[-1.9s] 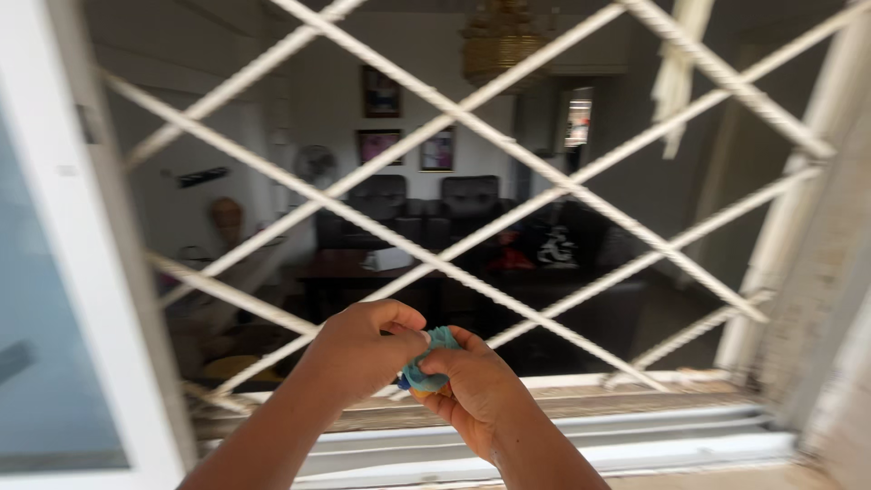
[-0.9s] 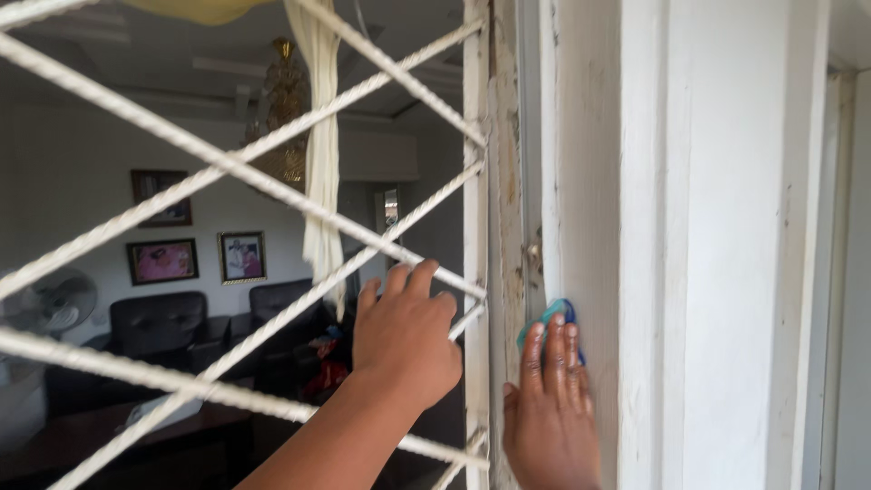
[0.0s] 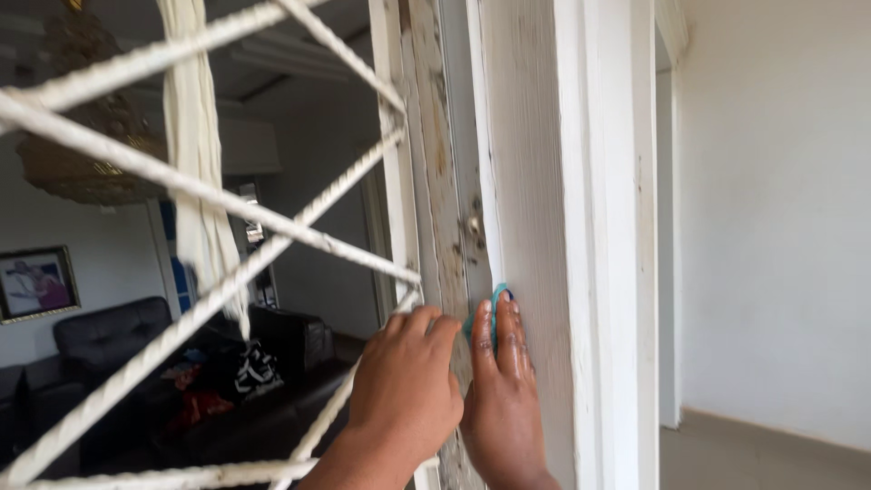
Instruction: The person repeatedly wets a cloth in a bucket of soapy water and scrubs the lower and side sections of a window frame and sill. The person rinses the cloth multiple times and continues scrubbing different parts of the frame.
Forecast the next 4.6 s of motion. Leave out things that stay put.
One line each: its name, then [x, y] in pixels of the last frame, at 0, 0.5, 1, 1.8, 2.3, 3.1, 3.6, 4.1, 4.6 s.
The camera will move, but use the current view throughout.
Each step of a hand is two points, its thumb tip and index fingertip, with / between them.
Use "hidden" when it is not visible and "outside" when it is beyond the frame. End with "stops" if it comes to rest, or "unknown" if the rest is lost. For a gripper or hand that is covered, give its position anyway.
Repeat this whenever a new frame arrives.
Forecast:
teal multicolored cloth: [495, 310] [475, 286] [507, 184] outside outside [384, 142] [91, 67] hidden hidden
left hand: [442, 367]/[451, 324] [424, 386]/[440, 353] [467, 180]/[474, 171] outside [403, 44]/outside [374, 199]/[369, 189] [35, 154]/[39, 118] unknown
right hand: [487, 374]/[489, 305] [494, 317]/[491, 254] [493, 232]/[497, 194] outside outside [385, 105]/[409, 137] [34, 13]/[73, 4] unknown

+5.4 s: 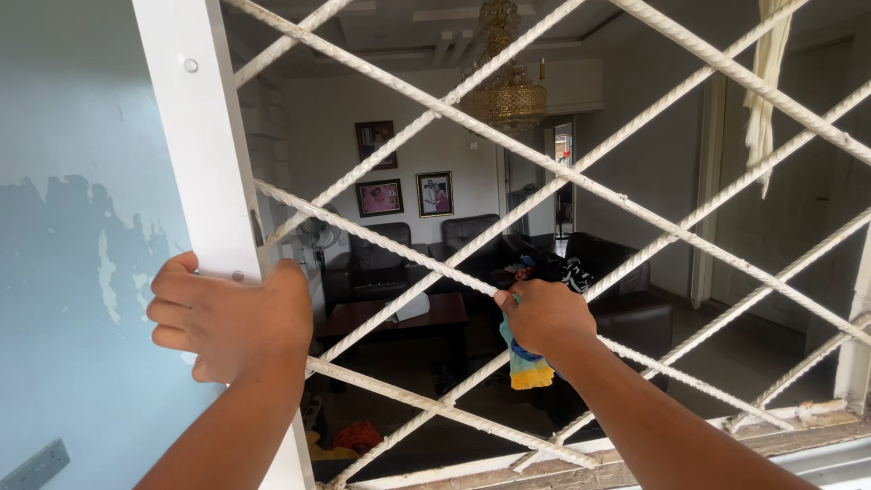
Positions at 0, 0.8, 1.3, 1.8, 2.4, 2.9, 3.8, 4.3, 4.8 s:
teal multicolored cloth: [525, 351] [507, 372] [533, 223] hidden hidden outside outside outside outside
white-framed sliding glass window panel: [109, 259] [167, 276] [291, 267] [442, 232] [619, 189] [643, 212] [583, 311] stops
left hand: [288, 277]/[190, 271] [397, 289]/[306, 262] [550, 255]/[477, 235] [742, 147]/[688, 163] outside outside outside/[788, 486] outside outside
right hand: [497, 293]/[513, 300] [480, 307]/[493, 308] [520, 226]/[522, 250] [708, 214]/[725, 205] outside outside outside outside outside

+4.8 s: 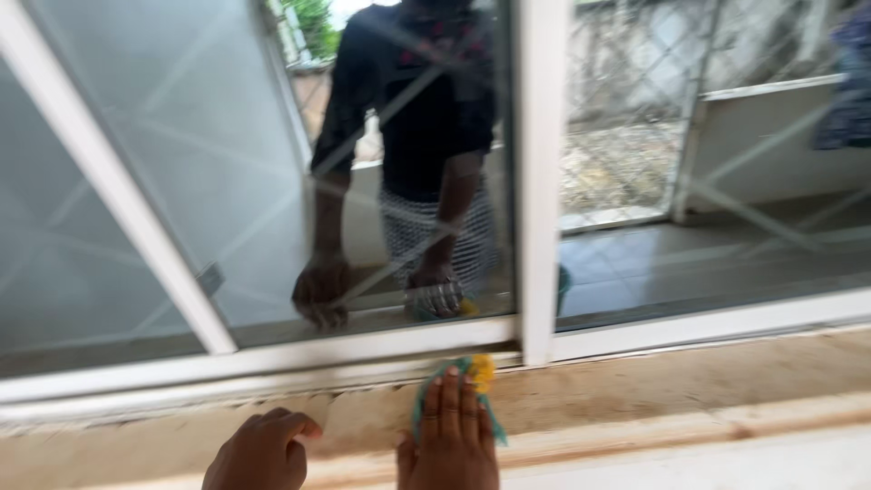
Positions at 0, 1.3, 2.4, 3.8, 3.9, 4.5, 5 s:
teal multicolored cloth: [463, 385] [81, 416] hidden hidden outside outside outside
left hand: [289, 444]/[317, 431] outside outside unknown
right hand: [413, 431]/[449, 377] [17, 489]/[48, 428] unknown

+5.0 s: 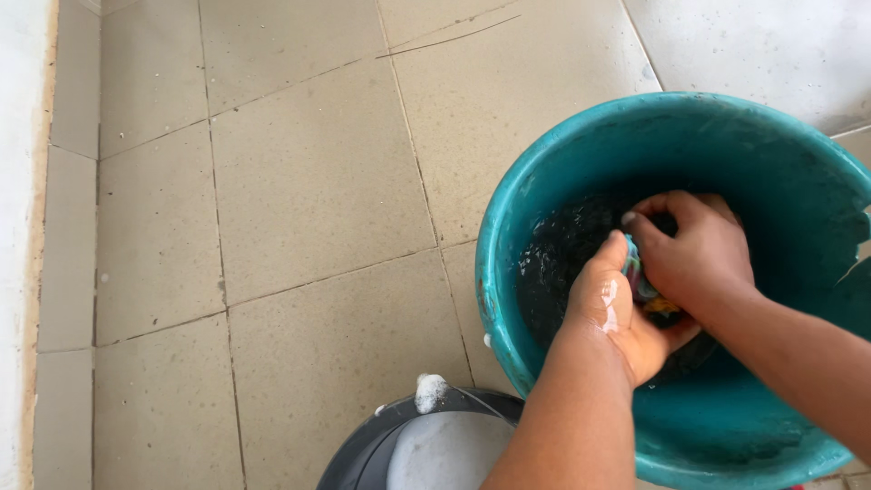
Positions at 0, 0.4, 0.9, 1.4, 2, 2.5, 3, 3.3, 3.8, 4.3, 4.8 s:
teal multicolored cloth: [642, 279] [626, 332] [683, 324] hidden hidden hidden hidden hidden hidden hidden hidden
left hand: [604, 233]/[638, 243] [586, 274]/[581, 297] [627, 264]/[672, 289] outside/[722, 246] [777, 241]/[696, 279] outside/[758, 238] unknown
right hand: [628, 223]/[636, 220] [614, 354]/[602, 344] [700, 263]/[661, 282] [782, 278]/[714, 266] outside/[847, 290] [746, 203]/[698, 220] [766, 205]/[719, 224] unknown

